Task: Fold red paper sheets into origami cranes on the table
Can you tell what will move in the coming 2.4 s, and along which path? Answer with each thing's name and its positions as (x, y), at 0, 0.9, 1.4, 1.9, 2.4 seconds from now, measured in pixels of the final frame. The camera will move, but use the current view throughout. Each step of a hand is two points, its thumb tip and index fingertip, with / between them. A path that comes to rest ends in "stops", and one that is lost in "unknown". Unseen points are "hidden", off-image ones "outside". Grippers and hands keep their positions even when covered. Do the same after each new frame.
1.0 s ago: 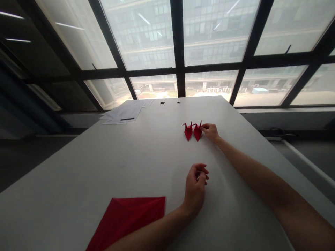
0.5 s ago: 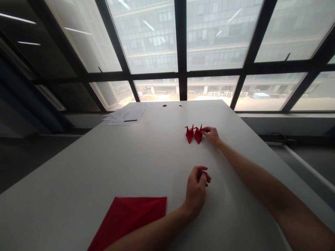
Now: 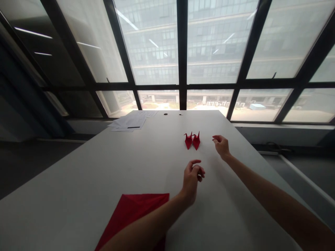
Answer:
red square paper sheet: (137, 220) (195, 186) (198, 189) (198, 188) (197, 186)
left hand: (200, 166)/(201, 162) (192, 187)/(193, 172) (192, 193)/(191, 171) (199, 199)/(201, 176) (194, 192)/(196, 173)
right hand: (213, 140)/(212, 138) (215, 194)/(208, 186) (208, 194)/(204, 173) (209, 195)/(205, 173) (209, 194)/(206, 171)

